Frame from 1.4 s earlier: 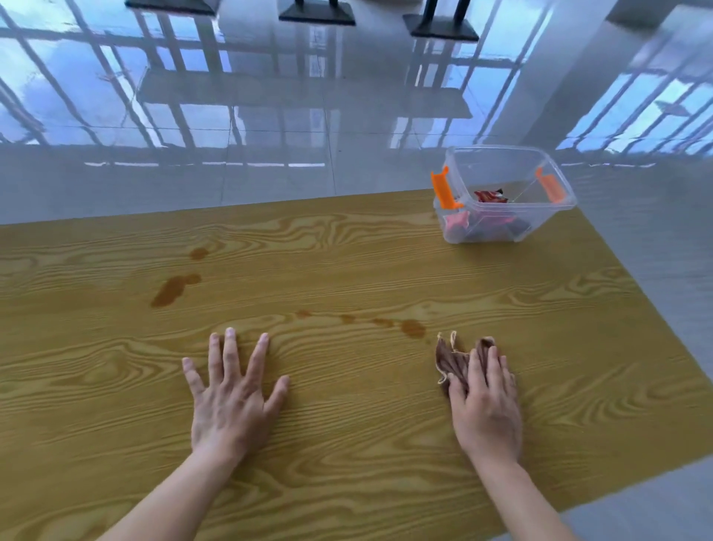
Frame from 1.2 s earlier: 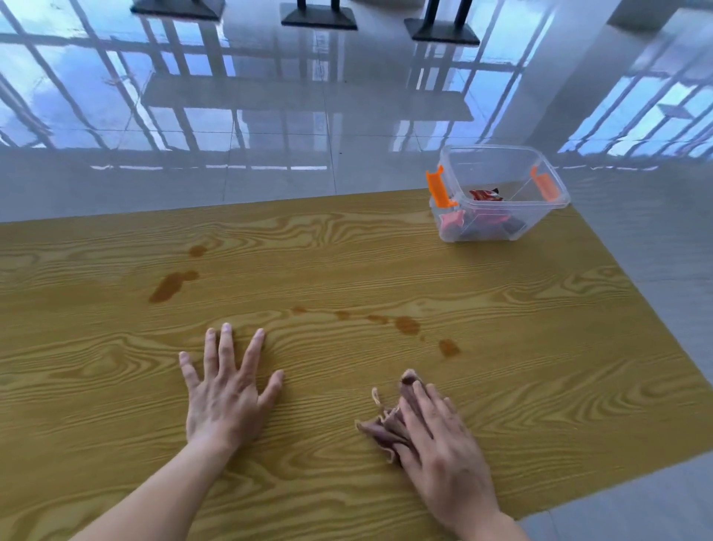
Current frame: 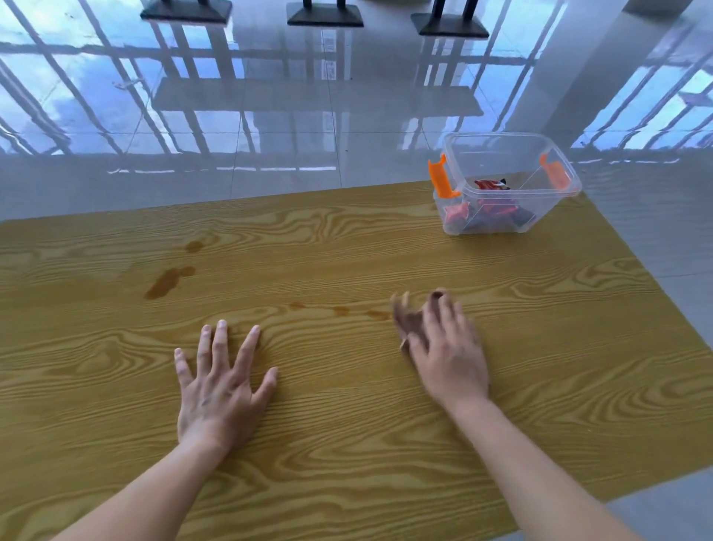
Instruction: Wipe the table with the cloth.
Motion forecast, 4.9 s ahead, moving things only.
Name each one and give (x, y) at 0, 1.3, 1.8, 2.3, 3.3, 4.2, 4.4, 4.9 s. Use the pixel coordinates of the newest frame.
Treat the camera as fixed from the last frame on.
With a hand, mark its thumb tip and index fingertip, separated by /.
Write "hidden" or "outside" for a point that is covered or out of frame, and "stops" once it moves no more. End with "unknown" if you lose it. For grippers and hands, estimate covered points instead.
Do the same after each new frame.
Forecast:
brown cloth: (419, 321) (383, 276) (322, 289) (256, 328) (202, 237) (183, 283) (218, 286) (198, 320)
left hand: (273, 369)/(252, 326) (273, 368)/(253, 326) (275, 368)/(254, 324) (139, 373)/(102, 342) (101, 351)/(68, 315) (102, 350)/(68, 316) (101, 351)/(70, 317) (59, 365)/(60, 330)
right hand: (414, 336)/(432, 303) (368, 285)/(386, 260) (312, 304)/(327, 271) (254, 351)/(261, 313) (189, 249)/(199, 223) (186, 298)/(185, 267) (224, 296)/(225, 266) (203, 331)/(209, 293)

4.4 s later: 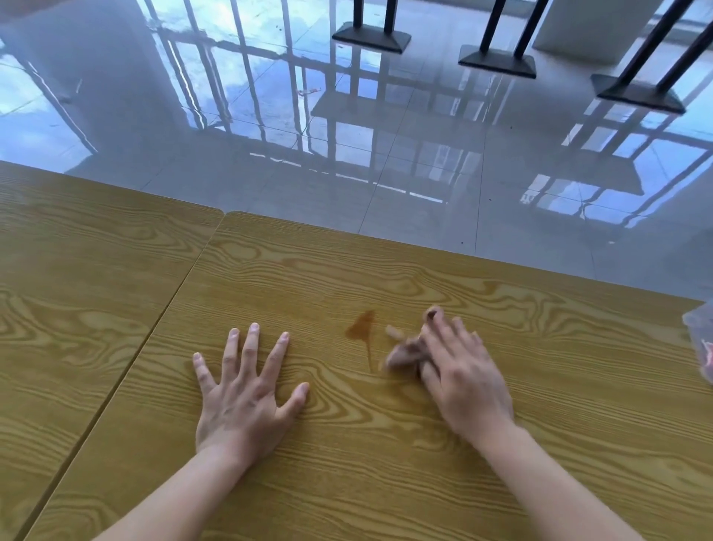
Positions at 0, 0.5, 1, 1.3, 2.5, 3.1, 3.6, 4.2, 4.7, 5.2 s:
brown cloth: (418, 348) (397, 383) (405, 386) (340, 463) (353, 285) (274, 279) (230, 253) (321, 355) (512, 381) (354, 435)
left hand: (304, 382)/(281, 332) (268, 384)/(270, 342) (240, 410)/(231, 366) (241, 411)/(234, 366) (231, 408)/(232, 367) (226, 378)/(213, 332) (228, 378)/(215, 335) (229, 385)/(222, 350) (363, 466)/(347, 407) (337, 484)/(323, 412)
right hand: (425, 364)/(428, 327) (403, 401)/(413, 356) (411, 401)/(423, 357) (348, 483)/(345, 423) (335, 295)/(356, 267) (263, 289)/(276, 258) (212, 266)/(226, 237) (317, 378)/(327, 339) (498, 399)/(523, 371) (369, 475)/(374, 403)

